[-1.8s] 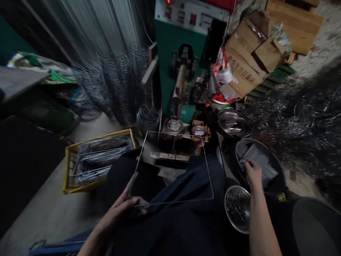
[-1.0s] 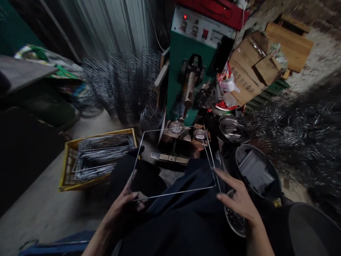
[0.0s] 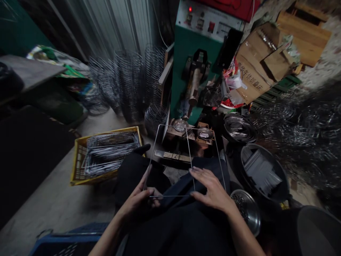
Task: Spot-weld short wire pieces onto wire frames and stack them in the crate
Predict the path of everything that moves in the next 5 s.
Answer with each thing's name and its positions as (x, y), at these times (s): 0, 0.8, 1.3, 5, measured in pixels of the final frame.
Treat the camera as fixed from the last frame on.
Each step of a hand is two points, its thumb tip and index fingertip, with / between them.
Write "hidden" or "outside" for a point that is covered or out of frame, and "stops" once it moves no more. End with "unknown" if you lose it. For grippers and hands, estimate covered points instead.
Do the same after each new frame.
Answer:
straight wire crossbar: (190, 158) (202, 161) (190, 157) hidden
left hand: (155, 189)/(149, 170) (156, 189)/(150, 169) (154, 189)/(152, 169) (144, 210)/(148, 177)
right hand: (192, 194)/(188, 172) (196, 186)/(196, 169) (188, 195)/(186, 172) unknown

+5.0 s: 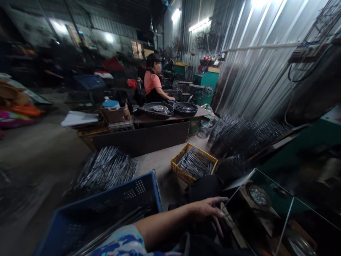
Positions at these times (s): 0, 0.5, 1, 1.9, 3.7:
rectangular wire frame: (281, 226) (283, 228) (288, 224) (289, 179) (264, 235)
straight wire crossbar: hidden hidden (289, 221) (291, 179) (265, 236)
left hand: (224, 220)/(229, 202) (230, 214)/(234, 205) (238, 211)/(238, 193) (262, 178)/(255, 165) (237, 180)/(235, 178)

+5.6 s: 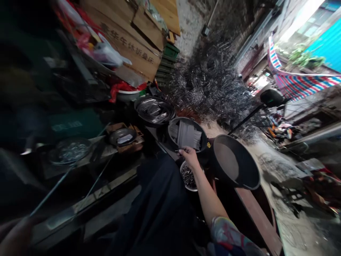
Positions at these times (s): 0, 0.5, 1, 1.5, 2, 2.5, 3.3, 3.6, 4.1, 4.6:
rectangular wire frame: hidden (48, 175) (41, 180) (71, 171) (52, 176) (29, 179) (3, 173) outside outside outside
straight wire crossbar: hidden (51, 173) (42, 179) (72, 170) (53, 176) (31, 177) (6, 170) outside outside outside
short wire piece: (178, 151) (70, 173) (85, 170) (95, 167) (65, 174) (47, 171) (25, 167) (22, 164) (13, 163) (17, 161)
right hand: (179, 151)/(179, 151) (73, 169)/(84, 173) unknown

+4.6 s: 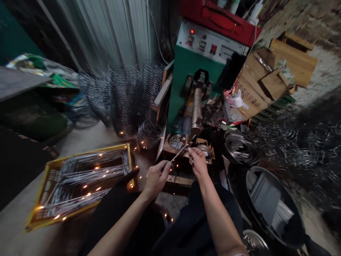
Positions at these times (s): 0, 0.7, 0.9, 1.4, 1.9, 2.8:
rectangular wire frame: (183, 149) (190, 144) (190, 142) (189, 143) (159, 168) (88, 181)
straight wire crossbar: (184, 149) (190, 144) (190, 142) (189, 143) (160, 167) hidden
short wire piece: (189, 149) (193, 146) (192, 144) (191, 146) (168, 173) hidden
left hand: (171, 164)/(172, 168) (176, 157)/(178, 163) (175, 155)/(176, 161) (175, 154)/(176, 159) (145, 187)/(146, 190) (58, 190)/(54, 193)
right hand: (189, 148)/(191, 154) (194, 146)/(194, 150) (193, 144)/(194, 149) (202, 159)/(204, 167) (224, 188)/(226, 188) (216, 183)/(222, 184)

